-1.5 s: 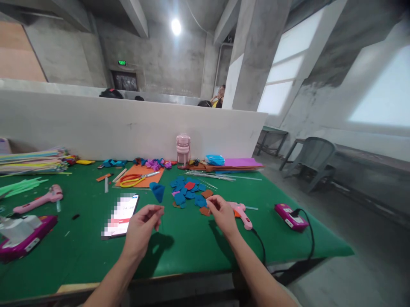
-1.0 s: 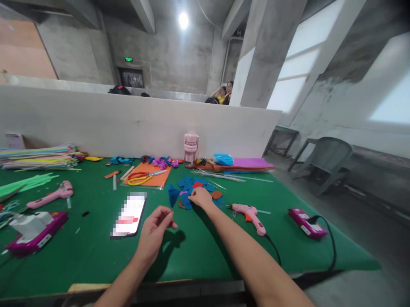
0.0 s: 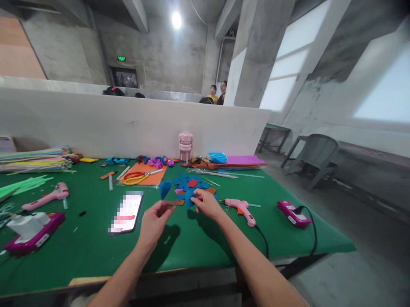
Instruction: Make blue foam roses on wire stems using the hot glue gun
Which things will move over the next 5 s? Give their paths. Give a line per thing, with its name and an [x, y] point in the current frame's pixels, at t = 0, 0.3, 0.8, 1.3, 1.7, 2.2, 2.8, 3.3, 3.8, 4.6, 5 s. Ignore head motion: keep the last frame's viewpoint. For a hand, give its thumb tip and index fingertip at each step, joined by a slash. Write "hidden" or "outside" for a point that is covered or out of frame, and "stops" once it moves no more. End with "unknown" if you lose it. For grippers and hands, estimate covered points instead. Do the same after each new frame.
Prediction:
blue foam rose on wire stem: [165, 189] [174, 192] [188, 200] stops
blue foam petal: [189, 198] [185, 218] [189, 229] [186, 228] stops
pink hot glue gun with orange trigger: [240, 206] [240, 206] [240, 206] [241, 206] [239, 200] [215, 215] [206, 221] stops
left hand: [176, 207]/[174, 205] [182, 210]/[181, 201] [185, 219]/[183, 222] [184, 221]/[181, 224] stops
right hand: [192, 198]/[192, 199] [187, 218]/[187, 218] [202, 219]/[204, 216] [245, 215]/[246, 212] [239, 214]/[233, 211] [216, 219]/[210, 221] [207, 230]/[203, 229] stops

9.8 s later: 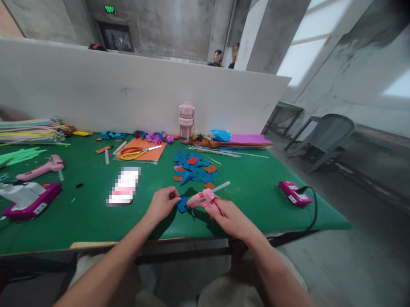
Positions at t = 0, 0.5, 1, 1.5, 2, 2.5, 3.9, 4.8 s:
blue foam rose on wire stem: [186, 177] [186, 178] [183, 172] [179, 172] [187, 177] [193, 180] [201, 186] [204, 185]
blue foam petal: [183, 204] [183, 204] [184, 202] [184, 204] [190, 208] [213, 182] stops
pink hot glue gun with orange trigger: [205, 198] [203, 199] [238, 180] [241, 187] stops
left hand: [179, 198]/[178, 201] [180, 199]/[178, 201] [182, 195]/[178, 198] [182, 196]/[176, 198] [188, 199]/[184, 202] [185, 194]/[187, 193] [204, 202]/[203, 208] [206, 203]/[203, 213]
right hand: [207, 207]/[203, 205] [205, 207]/[204, 212] [239, 182]/[237, 187] [241, 184]/[243, 186] [194, 201]/[194, 206] [220, 182]/[219, 186] [217, 184]/[213, 189] [215, 184]/[212, 190]

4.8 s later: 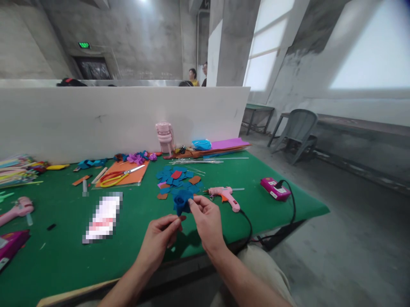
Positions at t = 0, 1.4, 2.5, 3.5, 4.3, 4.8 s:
blue foam rose on wire stem: [181, 202] [179, 200] [175, 199] [174, 199] [171, 202] [167, 204]
left hand: [183, 220]/[183, 231] [181, 218]/[182, 228] [176, 217]/[179, 224] [176, 217]/[179, 224] [165, 210]/[169, 206] [166, 213]/[168, 210]
right hand: [189, 199]/[188, 205] [192, 198]/[191, 213] [181, 204]/[178, 215] [179, 206]/[177, 211] [171, 214]/[169, 211] [169, 216]/[169, 216]

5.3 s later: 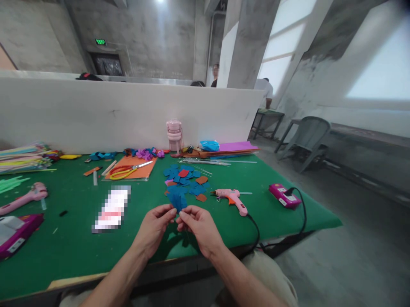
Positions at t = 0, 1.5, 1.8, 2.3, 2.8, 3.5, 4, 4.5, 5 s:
blue foam rose on wire stem: [177, 200] [171, 200] [170, 198] [174, 200] [172, 201] [171, 202] [162, 198] [161, 199] [165, 198]
pink hot glue gun with orange trigger: [232, 196] [232, 196] [232, 196] [232, 196] [232, 196] [233, 193] [207, 188] [204, 192] [197, 202]
left hand: [178, 210]/[177, 210] [178, 209]/[177, 210] [177, 209]/[176, 210] [180, 210]/[177, 214] [178, 209]/[176, 210] [178, 211]/[176, 211] [169, 205]/[165, 208] [171, 206]/[167, 207] [173, 208]/[165, 210]
right hand: [179, 212]/[180, 215] [183, 215]/[177, 203] [184, 210]/[180, 203] [185, 209]/[184, 210] [203, 196]/[200, 198] [237, 196]/[238, 200] [211, 194]/[208, 197] [204, 200]/[196, 198] [199, 214]/[191, 205]

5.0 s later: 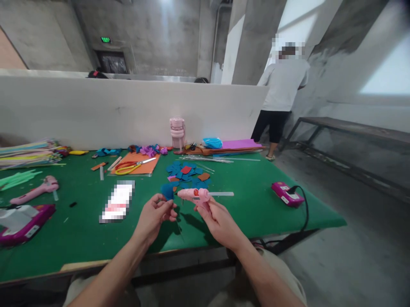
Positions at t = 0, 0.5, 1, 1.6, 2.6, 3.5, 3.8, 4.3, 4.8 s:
right hand: [200, 207]/[192, 199] [200, 210]/[196, 215] [201, 209]/[197, 215] [201, 209]/[199, 215] [201, 209]/[197, 211] [203, 208]/[199, 214] stops

